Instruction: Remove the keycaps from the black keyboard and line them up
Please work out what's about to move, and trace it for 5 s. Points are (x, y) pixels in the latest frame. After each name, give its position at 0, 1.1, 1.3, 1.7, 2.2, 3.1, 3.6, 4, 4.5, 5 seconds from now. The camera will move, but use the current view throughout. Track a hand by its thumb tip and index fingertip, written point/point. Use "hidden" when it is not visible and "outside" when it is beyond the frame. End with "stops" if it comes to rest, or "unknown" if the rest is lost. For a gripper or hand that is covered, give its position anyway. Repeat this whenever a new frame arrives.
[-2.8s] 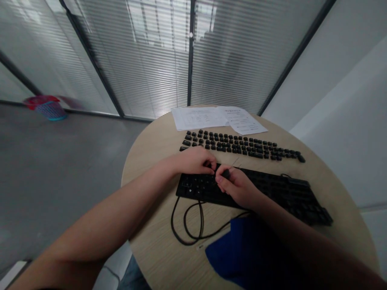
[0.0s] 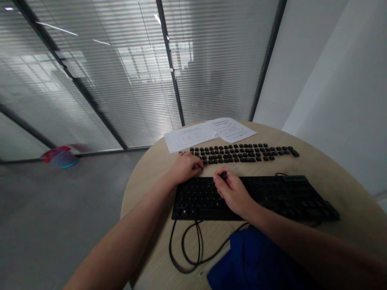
wire keycap puller with dark handle: (223, 176) (223, 176) (223, 177) (221, 176) (222, 184) (221, 199) (229, 184) (235, 173) (234, 174) (238, 170)
black keycap: hidden hidden hidden hidden hidden hidden (211, 199) (217, 184) (215, 183) (204, 169)
left hand: (198, 169)/(201, 169) (197, 169)/(200, 168) (197, 169)/(201, 168) (204, 174)/(207, 176) (214, 188)/(216, 186) (215, 188)/(217, 186) (212, 189)/(215, 188) (210, 189)/(214, 183) (214, 187)/(217, 186) (201, 171)/(203, 170)
right hand: (211, 176)/(213, 181) (212, 176)/(214, 182) (213, 176)/(215, 181) (209, 179)/(216, 182) (210, 189)/(217, 193) (211, 206)/(217, 210) (217, 183)/(225, 191) (222, 173)/(230, 180) (222, 174)/(227, 181) (227, 167)/(231, 174)

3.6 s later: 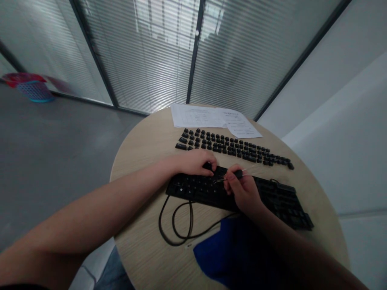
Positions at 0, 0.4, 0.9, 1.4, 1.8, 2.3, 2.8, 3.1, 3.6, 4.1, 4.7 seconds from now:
wire keycap puller with dark handle: (236, 174) (244, 166) (243, 166) (246, 163) (251, 162) (253, 162) (253, 162) (250, 164) (229, 182) (223, 193) (241, 172)
black keycap: (214, 183) (222, 171) (220, 170) (211, 153) (208, 152) (207, 152) (208, 152) hidden hidden hidden hidden
left hand: (212, 175)/(214, 174) (212, 173)/(216, 169) (217, 173)/(220, 173) (208, 154)/(209, 153) (207, 155)/(208, 154) (205, 154)/(206, 153) (207, 151)/(207, 150) (209, 156)/(209, 158) (214, 177)/(217, 173) (214, 177)/(216, 173) (218, 169)/(218, 168)
right hand: (227, 170)/(228, 179) (233, 162)/(235, 171) (233, 163)/(232, 171) (239, 158)/(236, 166) (243, 155)/(240, 163) (245, 155)/(242, 163) (245, 156)/(242, 162) (240, 159)/(239, 167) (216, 186)/(220, 191) (210, 198)/(214, 201) (232, 167)/(231, 177)

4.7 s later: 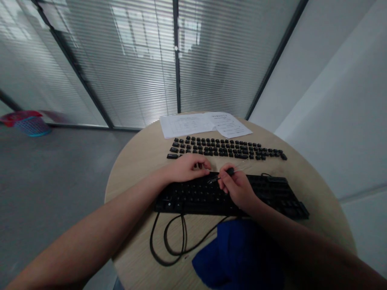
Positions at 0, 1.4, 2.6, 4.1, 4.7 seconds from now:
black keycap: (210, 182) (204, 160) (206, 156) (204, 156) hidden
left hand: (209, 173)/(210, 172) (201, 161)/(206, 160) (206, 160)/(206, 159) (205, 158)/(205, 158) (215, 177)/(215, 173)
right hand: (218, 169)/(221, 179) (218, 165)/(219, 171) (217, 168)/(219, 175) (217, 169)/(219, 175) (225, 169)/(226, 177)

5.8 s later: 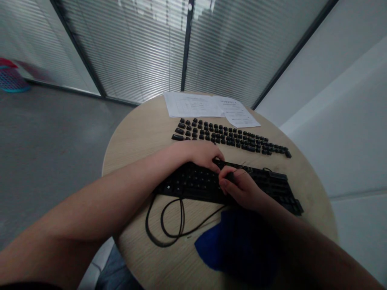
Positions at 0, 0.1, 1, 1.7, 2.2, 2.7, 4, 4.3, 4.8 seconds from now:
wire keycap puller with dark handle: (230, 176) (227, 182) (241, 168) (249, 157) (256, 154) (271, 150) (250, 160) (240, 172) (238, 180)
black keycap: hidden hidden (222, 172) (226, 159) (220, 143) stops
left hand: (219, 172)/(222, 167) (220, 172)/(222, 167) (220, 167)/(224, 164) (223, 162)/(224, 161) (215, 145)/(216, 144) (218, 148)/(219, 146) (208, 163)/(208, 162) (208, 161)/(210, 162) (208, 161)/(211, 162)
right hand: (216, 182)/(219, 187) (215, 186)/(219, 190) (233, 164)/(230, 173) (241, 150)/(236, 159) (250, 146)/(246, 155) (263, 140)/(260, 147) (244, 157)/(237, 166) (234, 173)/(229, 180) (226, 183)/(227, 191)

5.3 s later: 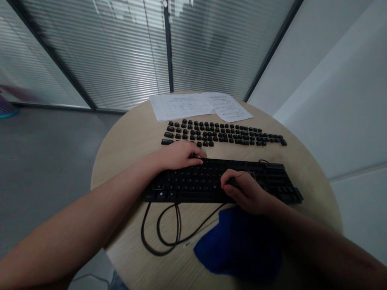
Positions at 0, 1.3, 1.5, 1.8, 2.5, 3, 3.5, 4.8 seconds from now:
wire keycap puller with dark handle: (232, 182) (243, 161) (249, 158) (268, 153) (273, 152) (274, 152) (271, 153) (246, 172)
black keycap: hidden (216, 171) (207, 157) (202, 156) (221, 145) (220, 145) (221, 142) (216, 144)
left hand: (201, 162)/(205, 162) (214, 172)/(216, 173) (203, 158)/(206, 159) (195, 161)/(198, 160) (214, 146)/(215, 147) (214, 147)/(215, 145) (214, 144)/(214, 143) (204, 166)/(209, 162)
right hand: (220, 188)/(223, 193) (236, 162)/(234, 168) (242, 158)/(240, 162) (260, 150)/(257, 152) (262, 149)/(259, 154) (263, 151)/(259, 154) (259, 151)/(256, 155) (240, 174)/(235, 179)

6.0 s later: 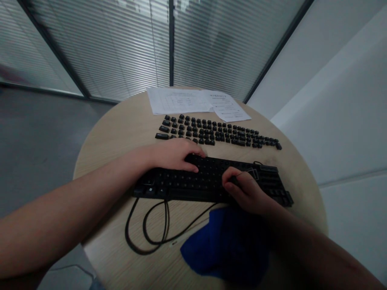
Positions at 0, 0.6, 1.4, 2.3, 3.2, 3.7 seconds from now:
wire keycap puller with dark handle: (233, 180) (241, 165) (243, 166) (247, 167) hidden hidden
black keycap: hidden (215, 172) (213, 173) (215, 169) (221, 145) (217, 143)
left hand: (196, 170)/(205, 159) (207, 174)/(215, 168) (212, 175)/(214, 174) (214, 170)/(214, 169) (190, 153)/(195, 151) (188, 161)/(193, 156)
right hand: (222, 183)/(224, 188) (236, 165)/(230, 171) (234, 163)/(231, 170) (239, 163)/(226, 168) (222, 149)/(222, 146) (218, 146)/(217, 143)

